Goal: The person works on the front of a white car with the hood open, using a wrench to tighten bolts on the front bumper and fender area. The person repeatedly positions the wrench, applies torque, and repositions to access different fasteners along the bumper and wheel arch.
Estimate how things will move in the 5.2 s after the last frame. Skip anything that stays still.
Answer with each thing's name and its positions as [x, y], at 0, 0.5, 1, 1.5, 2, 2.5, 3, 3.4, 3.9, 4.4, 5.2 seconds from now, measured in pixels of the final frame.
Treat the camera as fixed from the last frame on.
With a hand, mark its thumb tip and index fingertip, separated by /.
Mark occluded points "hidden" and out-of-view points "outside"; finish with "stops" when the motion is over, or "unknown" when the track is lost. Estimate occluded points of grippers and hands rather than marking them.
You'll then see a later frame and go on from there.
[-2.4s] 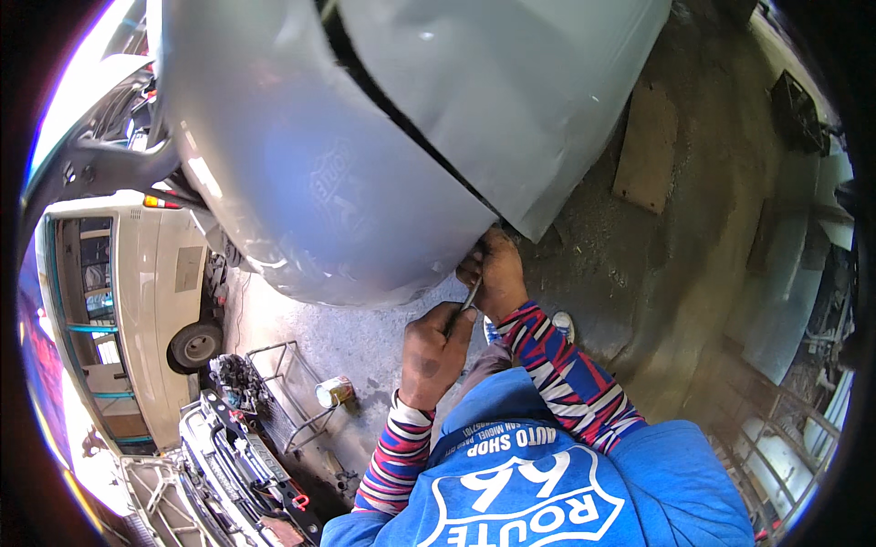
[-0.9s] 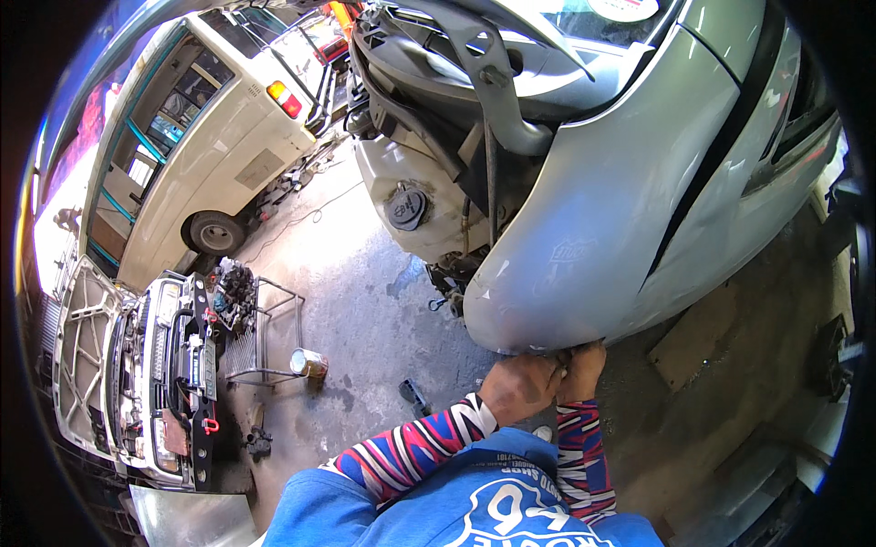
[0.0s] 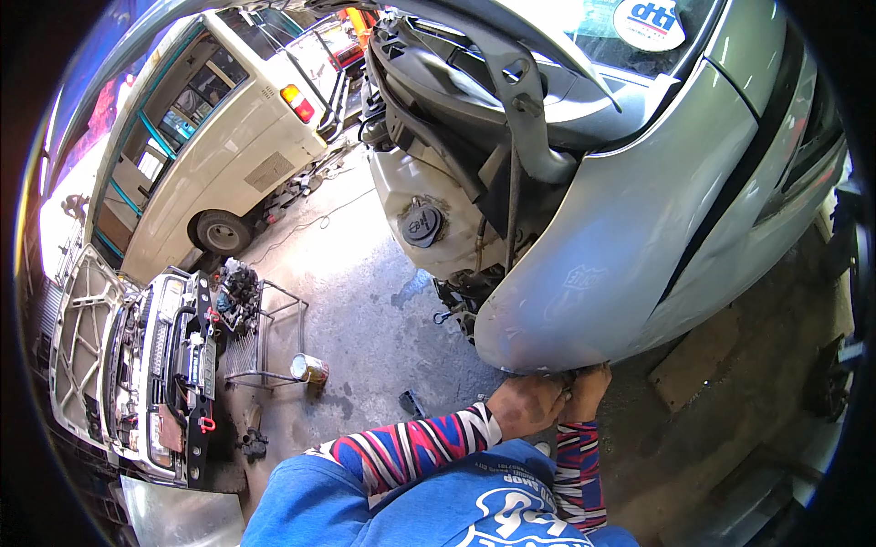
L-shaped metal socket wrench: [567, 392] [562, 387] [557, 379] [555, 407] [566, 392] [569, 394] [550, 394] [576, 390] [599, 398] [592, 397] [583, 389]
left hand: [565, 398]/[565, 383] [550, 396]/[553, 379] [543, 381]/[552, 379] [570, 378]/[576, 382] [571, 409]/[567, 417] [580, 412]/[576, 421] [566, 403]/[564, 417] [587, 393]/[593, 394] [600, 397]/[612, 389] [591, 398]/[608, 398] [596, 410]/[591, 394]
right hand: [573, 358]/[575, 352] [576, 368]/[592, 353] [590, 363]/[588, 358] [612, 391]/[592, 386] [575, 346]/[568, 350] [554, 369]/[553, 373] [541, 383]/[542, 380] [571, 366]/[558, 372] [582, 366]/[578, 379] [576, 364]/[570, 366] [565, 361]/[568, 373]

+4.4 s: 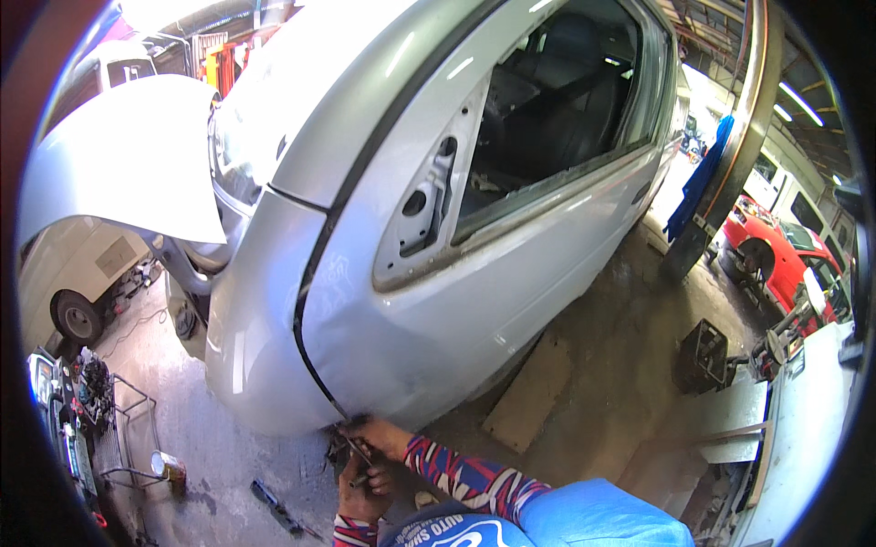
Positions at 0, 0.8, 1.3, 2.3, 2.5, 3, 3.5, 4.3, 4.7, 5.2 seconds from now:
left hand: [354, 455]/[367, 453] [370, 466]/[365, 453] [347, 467]/[365, 463] [362, 466]/[376, 458] [345, 464]/[364, 456] [368, 454]/[371, 457] [352, 455]/[355, 460] [371, 457]/[371, 458] [375, 457]/[365, 460] [376, 445]/[371, 448]
right hand: [340, 429]/[339, 432] [342, 428]/[350, 439] [343, 442]/[349, 449] [348, 441]/[353, 445] [349, 439]/[354, 441] [343, 437]/[350, 438] [342, 443]/[351, 443] [349, 438]/[357, 443] [350, 438]/[357, 440] [356, 438]/[362, 441]

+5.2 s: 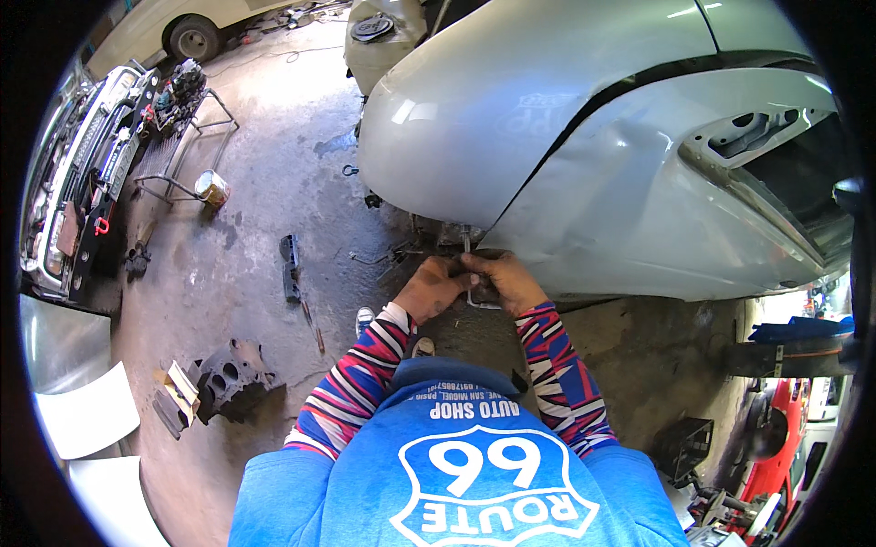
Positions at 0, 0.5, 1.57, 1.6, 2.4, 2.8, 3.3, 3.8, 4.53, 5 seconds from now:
L-shaped metal socket wrench: [468, 276] [466, 259] [463, 279] [462, 280] [459, 283] [464, 277] [469, 270] [468, 260] [477, 246] [455, 246]
left hand: [477, 278]/[462, 276] [474, 285]/[453, 293] [471, 284]/[449, 289] [473, 285]/[450, 289] [468, 275]/[458, 274] [477, 290]/[450, 283] [476, 275]/[459, 284] [485, 279]/[451, 288] [482, 272]/[467, 272] [448, 268]/[443, 263]
right hand: [465, 257]/[463, 264] [459, 251]/[460, 256] [460, 254]/[456, 260] [460, 253]/[457, 258] [461, 254]/[456, 257] [459, 253]/[455, 255] [471, 243]/[465, 248] [475, 239]/[471, 246] [479, 246]/[467, 242] [458, 222]/[454, 228]

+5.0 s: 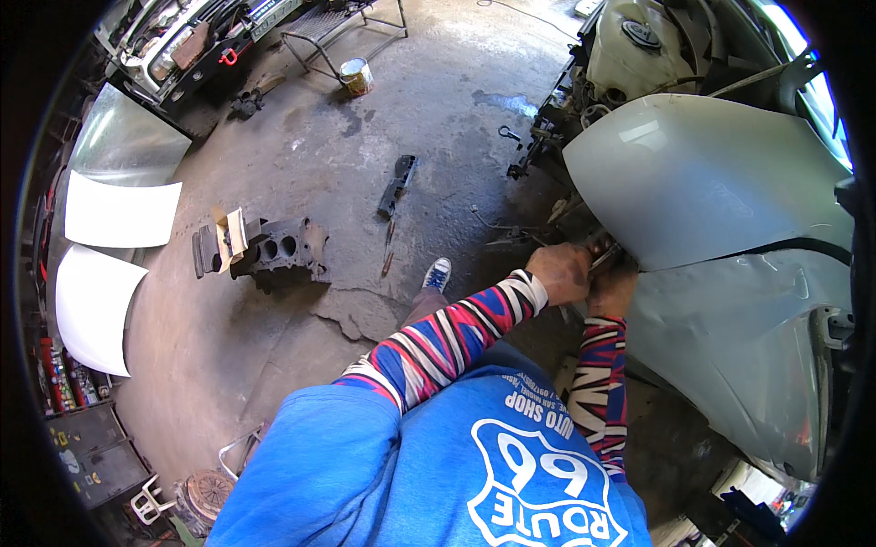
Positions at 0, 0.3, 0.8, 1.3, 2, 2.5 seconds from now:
L-shaped metal socket wrench: [600, 261] [598, 259] [586, 266] [571, 268] [435, 248] [327, 310]
small metal bolts: hidden hidden hidden hidden [521, 267] [453, 302]
left hand: [587, 277]/[581, 269] [585, 274]/[585, 256] [582, 278]/[576, 266] [560, 279]/[555, 280] [438, 243]/[444, 262] [330, 321]/[330, 325]
right hand: [612, 242]/[604, 244] [621, 236]/[607, 240] [630, 244]/[610, 246] [610, 246]/[594, 245] [538, 256]/[511, 247] [449, 288]/[440, 291]

